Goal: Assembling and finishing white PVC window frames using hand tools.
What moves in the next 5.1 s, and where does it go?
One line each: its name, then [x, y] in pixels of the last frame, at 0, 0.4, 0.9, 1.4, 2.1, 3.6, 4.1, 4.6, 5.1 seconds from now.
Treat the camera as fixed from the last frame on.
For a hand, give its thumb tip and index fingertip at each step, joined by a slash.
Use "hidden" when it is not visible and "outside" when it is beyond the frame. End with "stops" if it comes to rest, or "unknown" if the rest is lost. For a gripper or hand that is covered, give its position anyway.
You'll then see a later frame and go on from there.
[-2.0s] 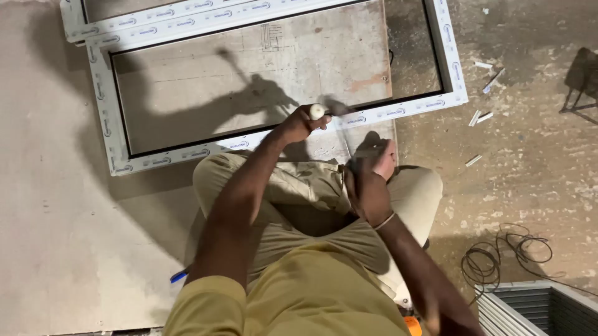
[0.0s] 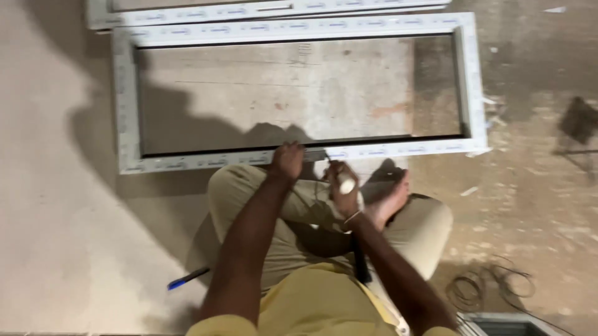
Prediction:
white PVC window frame: [301, 95] [293, 91] [315, 94] [345, 188] [330, 203] [341, 162] [357, 94] [342, 83] [343, 87]
chisel with cream handle: [341, 177] [416, 142] [414, 239] [500, 325] [422, 297] [506, 315] [497, 290] [425, 245] [335, 189]
mallet with black grip: [357, 247] [357, 247] [357, 247] [357, 247] [357, 247] [357, 247] [357, 247] [357, 247] [362, 212]
left hand: [285, 142]/[285, 147] [277, 144]/[277, 146] [308, 149]/[308, 134] [345, 209]/[332, 186] [328, 258]/[322, 206] [349, 177]/[344, 141] [349, 130]/[357, 102] [331, 136]/[325, 116] [350, 204]/[343, 172]
right hand: [328, 166]/[332, 167] [399, 124]/[396, 135] [439, 232]/[417, 224] [497, 327]/[509, 310] [409, 315]/[409, 297] [505, 310]/[508, 304] [500, 289]/[500, 281] [420, 245]/[428, 235] [353, 231]/[370, 191]

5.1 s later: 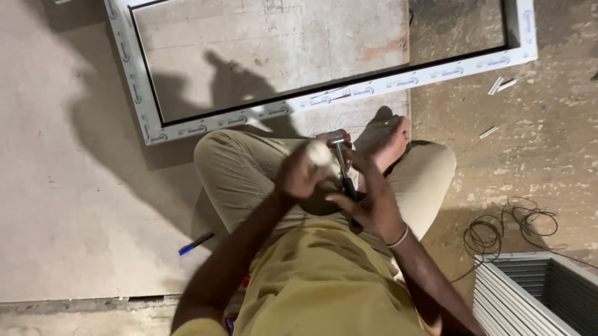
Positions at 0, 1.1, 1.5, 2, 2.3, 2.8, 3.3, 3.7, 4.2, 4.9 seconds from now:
chisel with cream handle: [316, 157] [300, 94] [309, 92] [316, 92] [314, 95] [313, 97] [312, 96] [309, 93] [309, 98] [307, 129]
mallet with black grip: [347, 179] [347, 179] [345, 177] [363, 153] [355, 142] [349, 144] [347, 147] [348, 142] [345, 151] [363, 229]
left hand: [333, 171]/[323, 138] [317, 97]/[304, 89] [325, 100]/[311, 89] [327, 102]/[317, 82] [325, 104]/[315, 81] [321, 106]/[316, 83] [319, 106]/[314, 80] [318, 106]/[312, 82] [317, 106]/[313, 87] [318, 134]/[313, 119]
right hand: [331, 200]/[346, 158] [347, 212]/[358, 189] [344, 208]/[358, 185] [359, 190]/[360, 170] [370, 176]/[373, 161] [365, 175]/[373, 152] [354, 183]/[363, 149] [354, 175]/[358, 141] [351, 183]/[353, 151] [363, 241]/[366, 216]

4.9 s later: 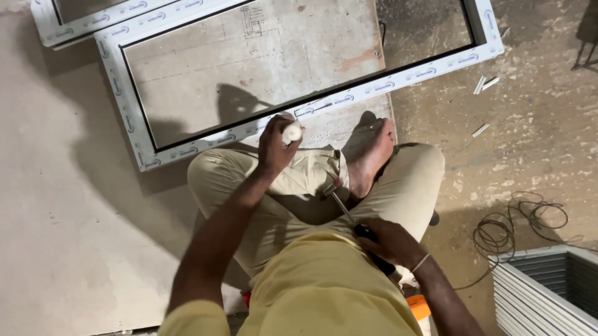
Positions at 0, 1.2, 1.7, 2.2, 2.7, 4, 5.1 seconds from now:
white PVC window frame: [297, 49] [315, 65] [318, 143] [316, 142] [336, 124] [344, 120] [331, 117]
chisel with cream handle: [291, 133] [387, 196] [420, 210] [410, 190] [386, 188] [430, 162] [446, 101]
white PVC cut-out piece: hidden hidden hidden [334, 153] [341, 129] [349, 128] [325, 116]
left hand: [302, 138]/[295, 123] [276, 130]/[273, 108] [294, 203]/[290, 174] [294, 202]/[290, 170] [323, 140]/[308, 132] [329, 137]/[322, 136] [314, 125]/[310, 133]
right hand: [357, 239]/[358, 214] [396, 222]/[403, 197] [447, 246]/[447, 220] [440, 226]/[414, 187] [404, 222]/[403, 184] [450, 205]/[427, 163] [395, 144]/[401, 136]

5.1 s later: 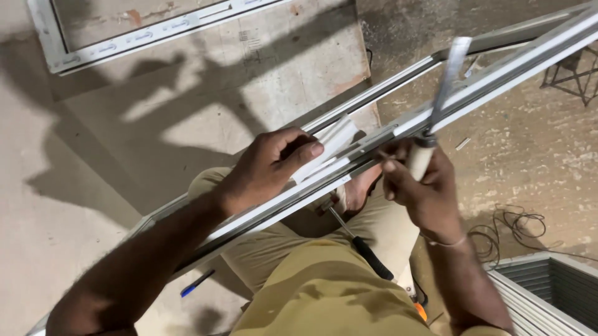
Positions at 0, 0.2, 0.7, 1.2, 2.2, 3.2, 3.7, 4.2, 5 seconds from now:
white PVC window frame: [332, 145] [323, 151] [329, 154] [335, 165] [273, 90] [264, 101] stops
chisel with cream handle: [428, 133] [408, 130] [543, 189] [459, 191] [345, 175] [350, 129] [332, 127] [335, 134] [282, 141]
white PVC cut-out piece: [327, 145] [347, 158] [433, 134] [457, 128] stops
left hand: [319, 153]/[314, 159] [332, 175]/[329, 169] [329, 209]/[324, 169] [330, 249]/[332, 206] [271, 156]/[263, 141] [272, 160]/[262, 146] [274, 161]/[263, 145] [273, 159]/[262, 144] [268, 160]/[263, 150]
right hand: [388, 168]/[392, 161] [367, 162]/[377, 150] [510, 168]/[508, 168] [425, 186]/[426, 196] [350, 187]/[351, 175] [331, 131]/[332, 130] [317, 131]/[317, 129] [321, 140]/[324, 142] [268, 147]/[270, 145]

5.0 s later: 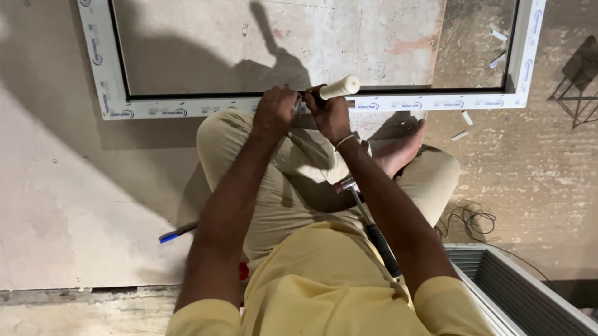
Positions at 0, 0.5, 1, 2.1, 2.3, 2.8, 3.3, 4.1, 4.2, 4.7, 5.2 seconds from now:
white PVC window frame: [316, 30] [320, 26] [327, 28] [342, 32] [346, 32] [350, 31] [349, 31] [350, 32] [353, 31] [360, 32] [368, 32]
chisel with cream handle: [327, 92] [330, 111] [390, 167] [372, 143] [371, 142] [369, 140] [370, 140] [364, 134] [364, 132] [406, 156] [402, 152]
left hand: [297, 110]/[295, 96] [295, 113]/[297, 97] [301, 114]/[301, 94] [332, 112]/[332, 108] [329, 112]/[330, 106] [330, 110]/[332, 102] [329, 110]/[332, 102] [327, 110]/[329, 102] [330, 108]/[331, 102] [356, 107]/[358, 104] [346, 96]/[339, 92]
right hand: [308, 96]/[309, 94] [318, 119]/[323, 119] [381, 156]/[379, 138] [367, 139]/[370, 125] [366, 138]/[369, 124] [359, 143]/[369, 124] [360, 144]/[370, 124] [355, 140]/[366, 119] [357, 139]/[367, 117] [403, 153]/[402, 143] [401, 151]/[400, 141]

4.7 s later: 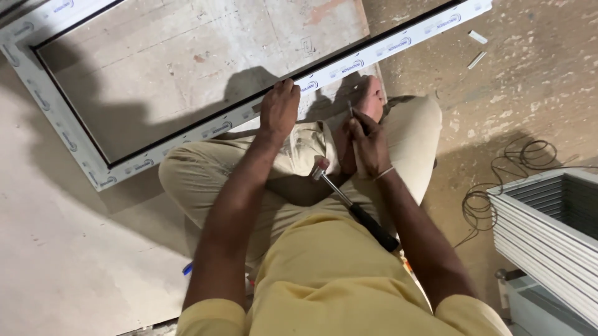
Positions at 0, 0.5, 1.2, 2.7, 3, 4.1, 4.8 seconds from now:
white PVC window frame: [257, 26] [265, 21] [244, 30] [244, 30] [244, 30] [244, 30] [253, 9]
chisel with cream handle: [358, 123] [354, 121] [354, 118] [314, 159] [320, 169] [451, 151] [380, 188]
small white plastic scrap: hidden [278, 87] [240, 98] [298, 162] [295, 163] [466, 110] hidden
left hand: [292, 96]/[293, 91] [277, 89]/[269, 89] [242, 100]/[237, 99] [292, 160]/[300, 152] [294, 164]/[294, 151] [274, 158]/[273, 134] [239, 116]/[228, 95]
right hand: [351, 122]/[350, 111] [351, 121]/[350, 110] [349, 119]/[349, 108] [306, 168]/[304, 163] [305, 177]/[304, 161] [444, 125]/[453, 118] [373, 187]/[368, 160]

